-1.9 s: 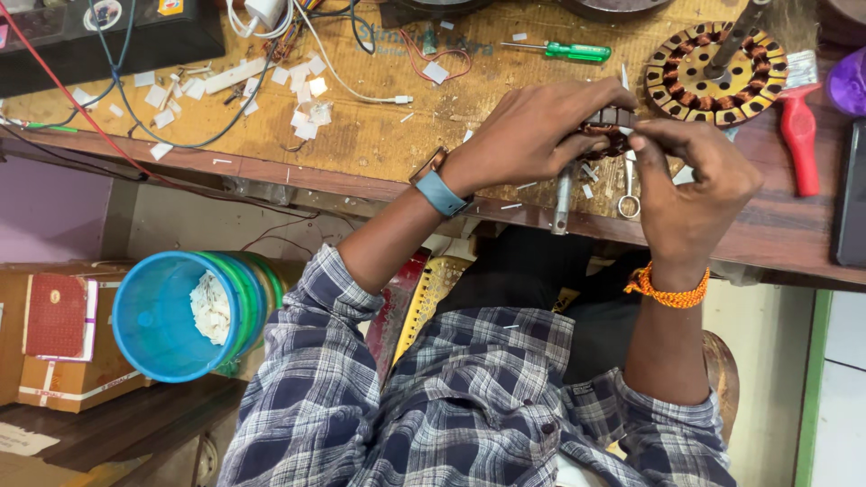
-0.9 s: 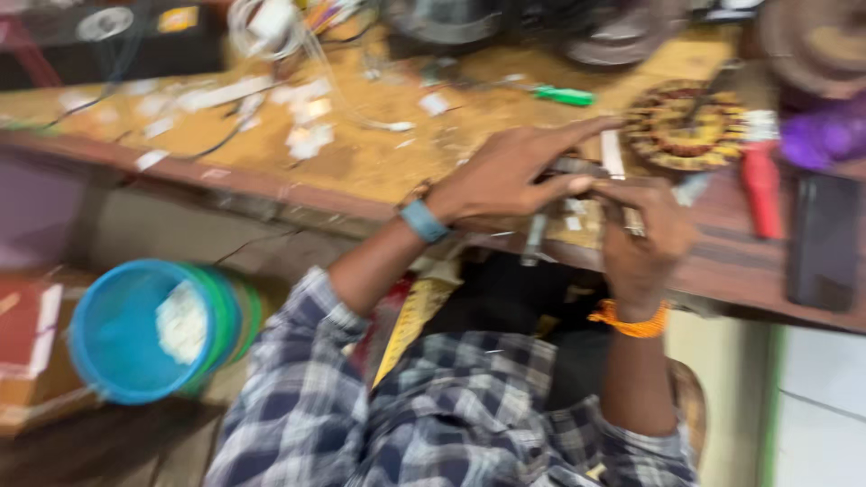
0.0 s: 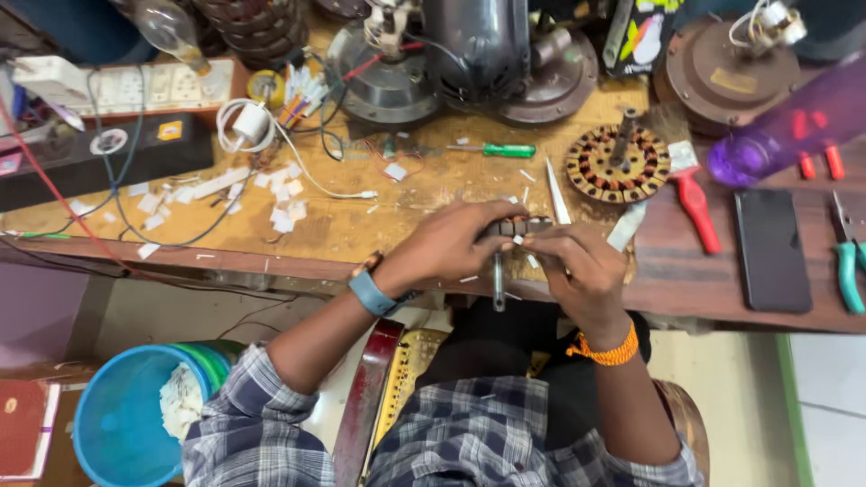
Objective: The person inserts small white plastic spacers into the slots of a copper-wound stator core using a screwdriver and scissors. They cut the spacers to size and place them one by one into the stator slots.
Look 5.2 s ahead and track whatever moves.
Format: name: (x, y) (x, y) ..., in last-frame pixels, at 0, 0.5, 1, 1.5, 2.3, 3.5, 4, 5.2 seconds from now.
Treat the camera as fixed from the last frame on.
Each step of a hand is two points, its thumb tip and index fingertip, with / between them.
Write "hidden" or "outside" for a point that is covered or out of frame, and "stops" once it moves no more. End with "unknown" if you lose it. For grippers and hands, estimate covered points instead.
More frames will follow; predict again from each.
copper-wound stator with dark rim: (511, 231) (514, 232) (534, 227) hidden hidden (530, 232) (501, 241) (497, 250)
small white plastic spacer: (518, 239) (519, 239) (535, 235) (533, 235) (532, 234) (547, 237) (515, 250) (502, 257)
left hand: (508, 248)/(521, 212) (513, 243)/(520, 215) (533, 240)/(522, 221) (525, 238)/(523, 227) (526, 237)/(526, 223) (507, 244)/(521, 216) (511, 263)/(507, 212) (501, 261)/(487, 225)
right hand: (536, 246)/(539, 243) (536, 242)/(532, 244) (554, 241)/(550, 242) (552, 242)/(540, 239) (562, 242)/(538, 239) (540, 243)/(538, 244) (505, 249)/(526, 219) (505, 264)/(516, 232)

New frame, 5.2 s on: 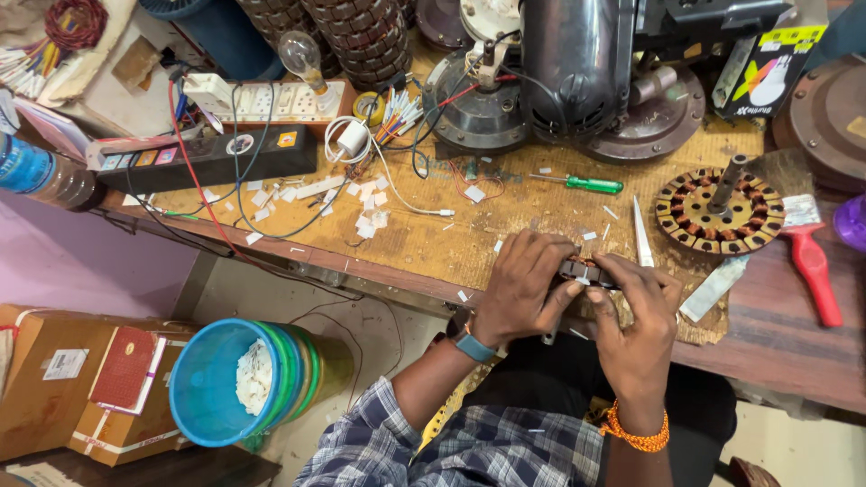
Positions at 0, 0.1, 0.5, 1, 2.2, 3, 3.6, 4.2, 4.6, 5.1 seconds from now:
copper-wound stator with dark rim: (579, 272) (580, 269) (582, 274) (566, 271) (589, 258) (579, 257) (578, 258) (587, 243) (596, 244) (587, 252)
green-handled screwdriver: (575, 181) (575, 181) (575, 181) (575, 181) (575, 181) (575, 181) (575, 181) (575, 181) (575, 181) (633, 224)
small white plastic spacer: (583, 280) (584, 279) (586, 289) hidden (595, 277) (586, 281) (585, 283) (602, 261) hidden hidden
left hand: (582, 284)/(571, 246) (581, 287)/(573, 247) (582, 298)/(574, 255) (568, 311)/(567, 266) (585, 289)/(582, 249) (579, 287)/(569, 233) (577, 284)/(571, 251) (593, 280)/(590, 246) (595, 279)/(591, 237) (583, 282)/(593, 243)
right hand: (586, 287)/(603, 257) (584, 292)/(604, 260) (588, 295)/(606, 262) (581, 311)/(596, 275) (600, 278)/(614, 249) (589, 282)/(607, 251) (581, 276)/(602, 249) (597, 263)/(615, 256) (639, 212)/(639, 205) (627, 201)/(633, 189)

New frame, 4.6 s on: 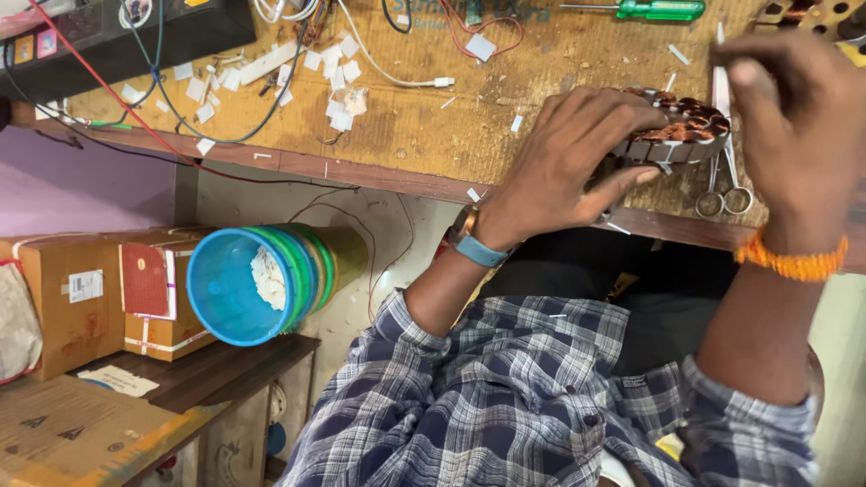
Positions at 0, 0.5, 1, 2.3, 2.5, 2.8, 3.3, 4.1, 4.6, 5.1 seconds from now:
copper-wound stator with dark rim: (663, 127) (648, 139) (640, 138) (649, 131) (668, 133) (667, 137) (659, 144) (640, 142) (650, 148) (648, 142)
green-handled screwdriver: (632, 9) (715, 77) (809, 154) (800, 214) (799, 224) (760, 214) (748, 222) (705, 228) (737, 210) (722, 224)
left hand: (656, 177)/(657, 116) (637, 181)/(660, 127) (638, 174)/(652, 128) (639, 172)/(664, 111) (659, 174)/(692, 115) (657, 178)/(690, 117) (648, 187)/(680, 126) (657, 171)/(663, 124) (662, 180)/(670, 130) (655, 179)/(666, 130)
right hand: (738, 69)/(737, 57) (712, 47)/(725, 26) (791, 184)/(797, 172) (798, 248)/(804, 242) (813, 229)/(821, 222) (760, 224)/outside (744, 230)/(805, 216) (660, 210)/(700, 196) (699, 207)/(754, 178) (680, 211)/(732, 201)

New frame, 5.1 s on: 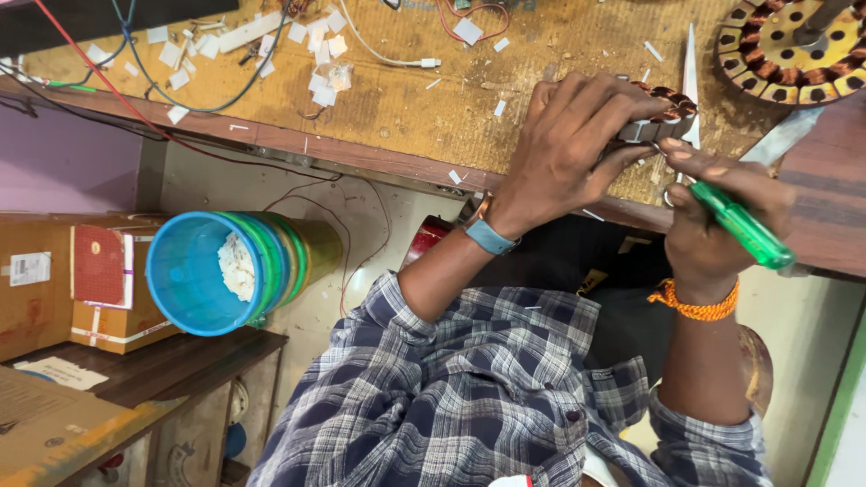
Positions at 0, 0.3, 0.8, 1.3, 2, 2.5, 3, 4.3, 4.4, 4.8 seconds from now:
copper-wound stator with dark rim: (640, 115) (639, 116) (644, 119) (640, 120) (651, 115) (673, 88) (664, 98) (655, 101) stops
green-handled screwdriver: (709, 196) (804, 162) (759, 141) (743, 139) (816, 165) (810, 180) (755, 148) (773, 173) (766, 170) (761, 175)
left hand: (646, 153)/(659, 102) (650, 159)/(665, 98) (654, 162)/(672, 107) (654, 162)/(669, 107) (627, 147)/(683, 70) (653, 123)/(733, 48) (657, 141)/(724, 51) (645, 144)/(686, 70) (645, 141)/(686, 70) (642, 137)/(693, 73)
right hand: (669, 185)/(719, 174) (771, 151)/(828, 137) (720, 131)/(765, 119) (699, 130)/(745, 106) (832, 188)/(809, 166) (794, 180)/(792, 163) (717, 145)/(745, 128) (750, 166)/(760, 147) (744, 167)/(757, 145) (721, 160)/(741, 140)

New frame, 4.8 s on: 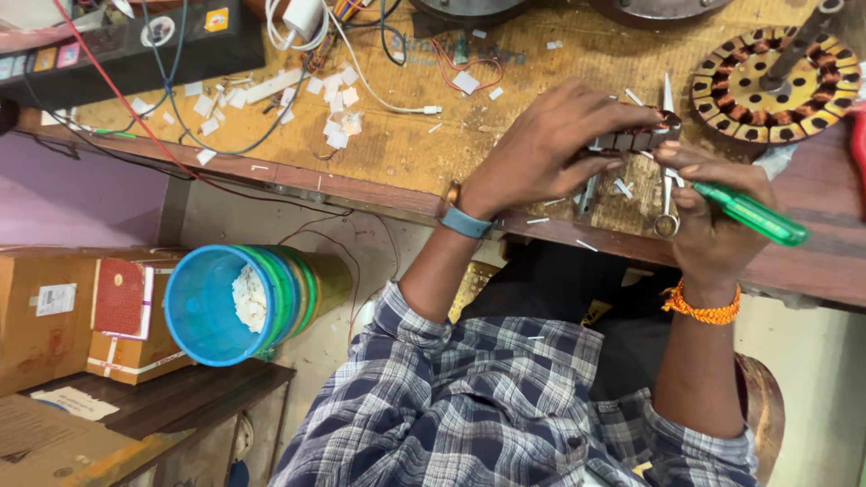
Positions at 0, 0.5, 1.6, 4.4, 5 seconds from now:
copper-wound stator with dark rim: (622, 133) (630, 126) (632, 133) hidden (609, 118)
left hand: (618, 167)/(654, 111) (617, 157)/(673, 106) (612, 160)/(665, 116) (264, 133)/(253, 136) (301, 112)/(294, 101)

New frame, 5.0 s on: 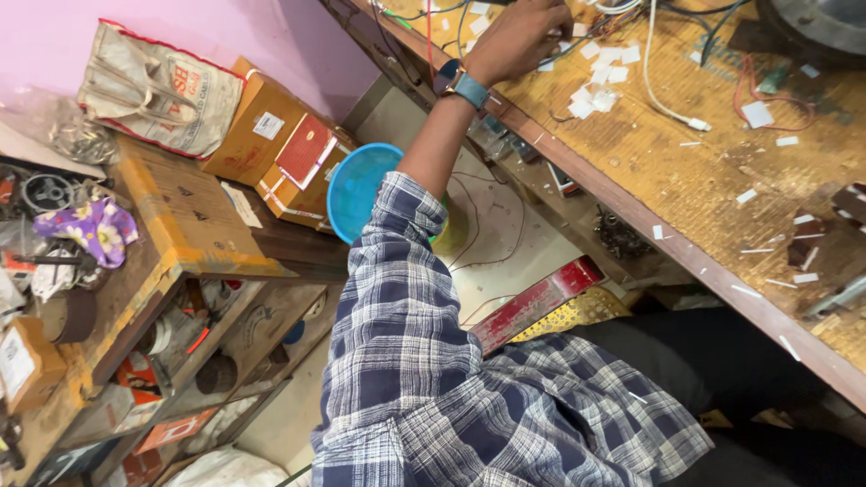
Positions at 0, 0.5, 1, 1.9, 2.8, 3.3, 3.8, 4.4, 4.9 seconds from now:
small white plastic strip: (578, 30) hidden hidden hidden outside outside outside outside outside

